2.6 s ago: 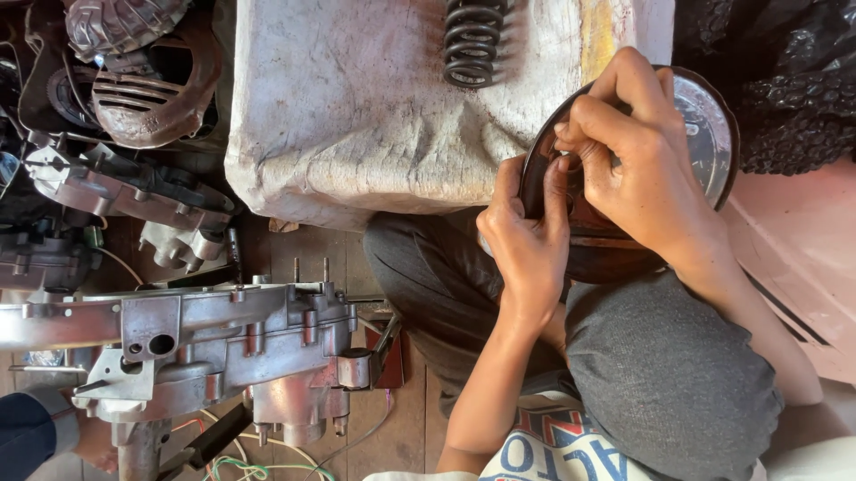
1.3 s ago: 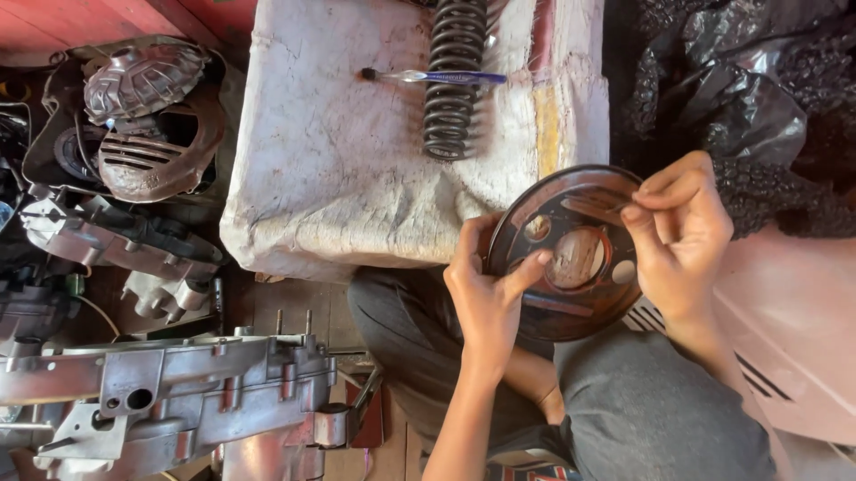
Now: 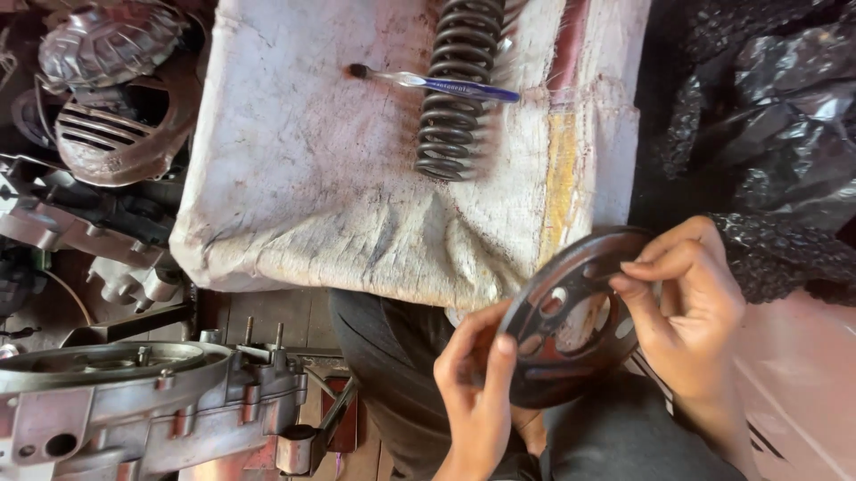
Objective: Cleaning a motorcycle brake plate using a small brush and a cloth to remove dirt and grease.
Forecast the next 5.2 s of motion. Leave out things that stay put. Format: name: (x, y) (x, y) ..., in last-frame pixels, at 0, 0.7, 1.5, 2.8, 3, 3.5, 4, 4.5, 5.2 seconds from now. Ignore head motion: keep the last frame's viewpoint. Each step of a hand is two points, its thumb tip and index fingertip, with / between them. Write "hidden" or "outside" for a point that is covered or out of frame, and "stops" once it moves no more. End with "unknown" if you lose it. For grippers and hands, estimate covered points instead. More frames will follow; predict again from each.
round black metal brake plate: (578, 318) (417, 453) (388, 464) (389, 445) (391, 435) (411, 451) outside outside outside
blue-handled toothbrush: (435, 84) (435, 84) (388, 111) outside outside outside outside outside outside
small flat metal scraper blade: (605, 277) (554, 177) (493, 179) stops
left hand: (511, 340)/(515, 307) (291, 465)/(315, 424) outside/(278, 451) outside/(292, 430) (283, 477)/(294, 433) outside outside outside outside
right hand: (614, 276)/(638, 286) (546, 235)/(564, 227) (489, 113)/(457, 85) (469, 431)/(427, 431) (458, 451)/(421, 442) (594, 439)/(560, 422) outside outside outside

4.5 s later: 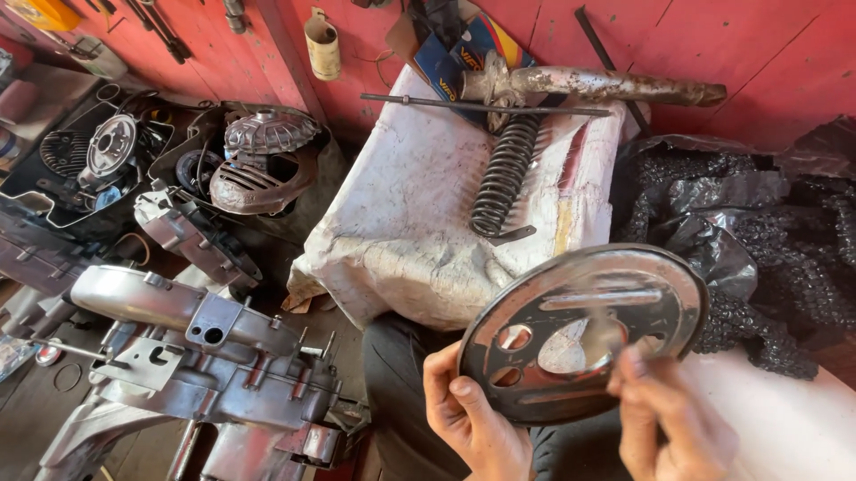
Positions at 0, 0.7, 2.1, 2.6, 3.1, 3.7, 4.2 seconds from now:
round black metal brake plate: (583, 335) (559, 342) (372, 330) (400, 339) (422, 324) (469, 320) (511, 312)
blue-handled toothbrush: (618, 345) (661, 329) (600, 328) (574, 338) (554, 344) (471, 355) (512, 309)
left hand: (457, 387)/(475, 354) (443, 418)/(456, 381) (273, 408)/(287, 377) (286, 420)/(302, 385) (319, 398)/(333, 365) (374, 414)/(406, 328) (417, 353)/(428, 320)
right hand: (619, 384)/(617, 371) (679, 365)/(679, 357) (653, 388)/(626, 347) (621, 392)/(588, 349) (608, 391)/(585, 360) (538, 405)/(514, 379) (546, 364)/(539, 322)

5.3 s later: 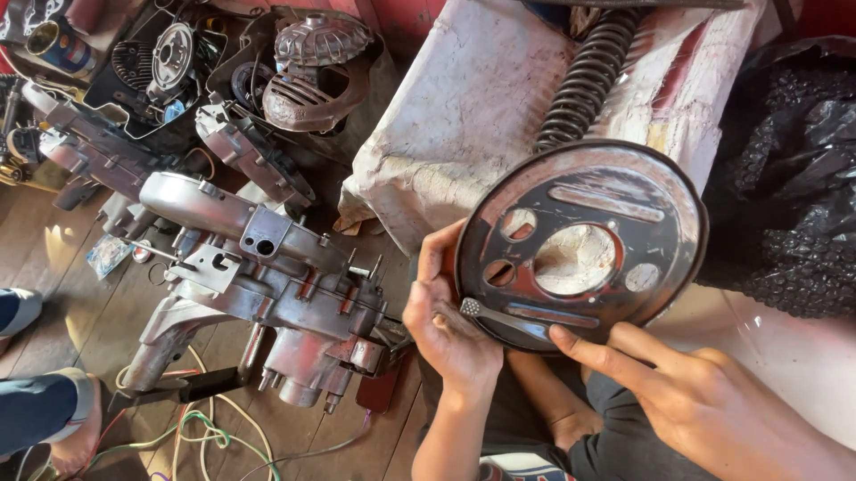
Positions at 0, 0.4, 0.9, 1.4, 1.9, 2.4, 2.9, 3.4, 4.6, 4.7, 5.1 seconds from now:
round black metal brake plate: (579, 250) (596, 273) (550, 255) (500, 267) (517, 294) (459, 293) (501, 290) (484, 311) (665, 239) stops
blue-handled toothbrush: (528, 326) (544, 357) (678, 306) (802, 259) (645, 338) (586, 111) (547, 100) stops
small flat metal scraper blade: (592, 162) (592, 162) (592, 162) (592, 162) (592, 162) (592, 162) (573, 153) (576, 163) (666, 195) (659, 199) (664, 191)
left hand: (418, 287)/(467, 225) (473, 265)/(483, 240) (442, 258)/(446, 237) (388, 280)/(392, 256) (406, 287)/(417, 264) (381, 291)/(387, 272) (420, 277)/(430, 260) (407, 300)/(415, 282) (619, 202)/(630, 194) (619, 204)/(629, 196) (623, 209)/(629, 200)
right hand: (647, 402)/(563, 336) (695, 416)/(582, 353) unknown

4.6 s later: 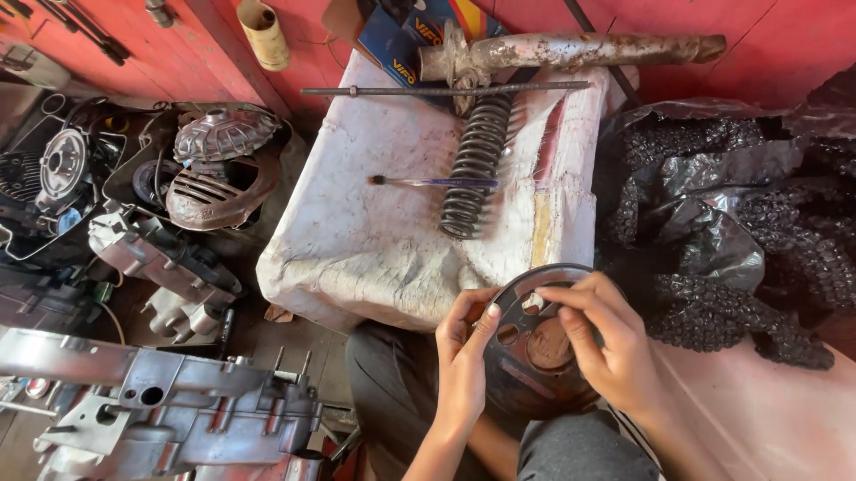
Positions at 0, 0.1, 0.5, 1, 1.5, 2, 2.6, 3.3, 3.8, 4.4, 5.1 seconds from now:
round black metal brake plate: (546, 341) (546, 340) (546, 348) (548, 347) (542, 350) (538, 364) (533, 357) (532, 357) (535, 360) stops
small flat metal scraper blade: (539, 294) (533, 299) (533, 295) (542, 296) (533, 295) (535, 306) (535, 314) stops
left hand: (497, 309)/(508, 295) (497, 311)/(507, 296) (501, 315)/(507, 302) (514, 312)/(523, 301) (511, 312)/(519, 306) (510, 311)/(516, 307) (498, 322)/(507, 286) stops
right hand: (563, 313)/(545, 292) (550, 310)/(539, 296) (541, 288)/(538, 288) (539, 290)/(548, 293) (535, 293)/(547, 296) (541, 297)/(548, 298) (542, 291)/(544, 309) (535, 291)/(543, 307) (537, 295)/(548, 313) (544, 299)/(545, 310) (543, 299)/(543, 308)

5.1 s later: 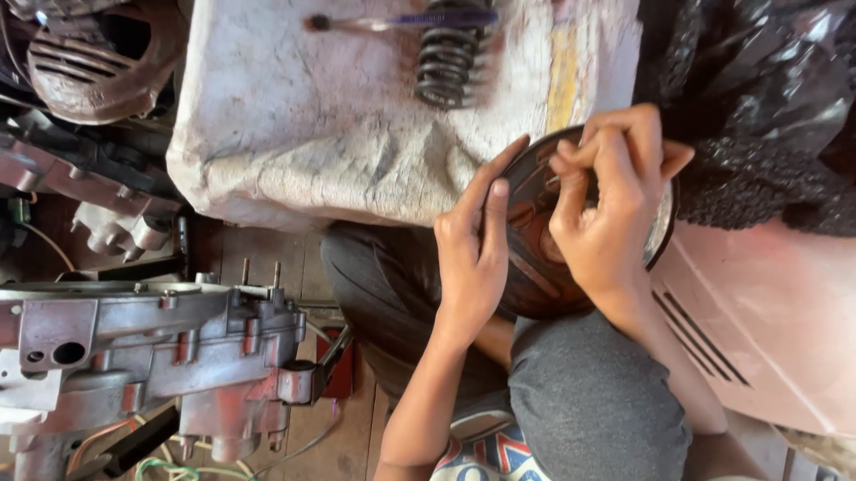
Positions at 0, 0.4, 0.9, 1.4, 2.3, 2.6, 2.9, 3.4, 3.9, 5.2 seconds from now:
left hand: (505, 180)/(518, 138) (503, 180)/(521, 140) (507, 179)/(523, 137) (508, 177)/(523, 136) (506, 180)/(524, 139) (507, 182)/(524, 141) (506, 183)/(524, 142) (540, 188)/(531, 143) stops
right hand: (564, 151)/(566, 161) (564, 148)/(567, 158) (568, 147)/(570, 157) (568, 144)/(571, 153) (573, 147)/(576, 154) (566, 138)/(575, 163) (563, 132)/(575, 169) stops

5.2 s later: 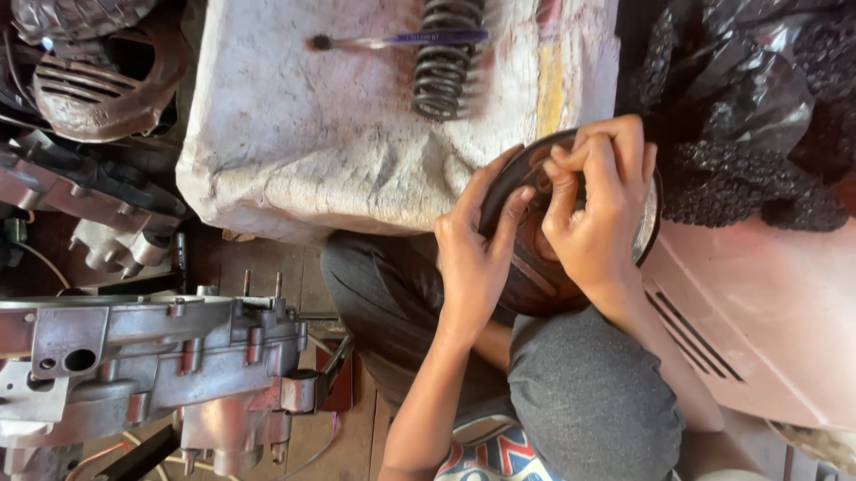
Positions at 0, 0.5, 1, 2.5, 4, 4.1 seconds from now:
round black metal brake plate: (552, 227) (554, 222) (560, 223) (569, 209) stops
small flat metal scraper blade: (547, 174) (550, 169) (555, 158) (526, 186) (523, 185) (522, 180)
left hand: (534, 184)/(523, 145) (536, 182)/(525, 144) (528, 191)/(515, 153) (516, 214)/(493, 171) stops
right hand: (548, 137)/(563, 169) (552, 133)/(563, 164) (556, 139)/(568, 156) (528, 167)/(541, 192) stops

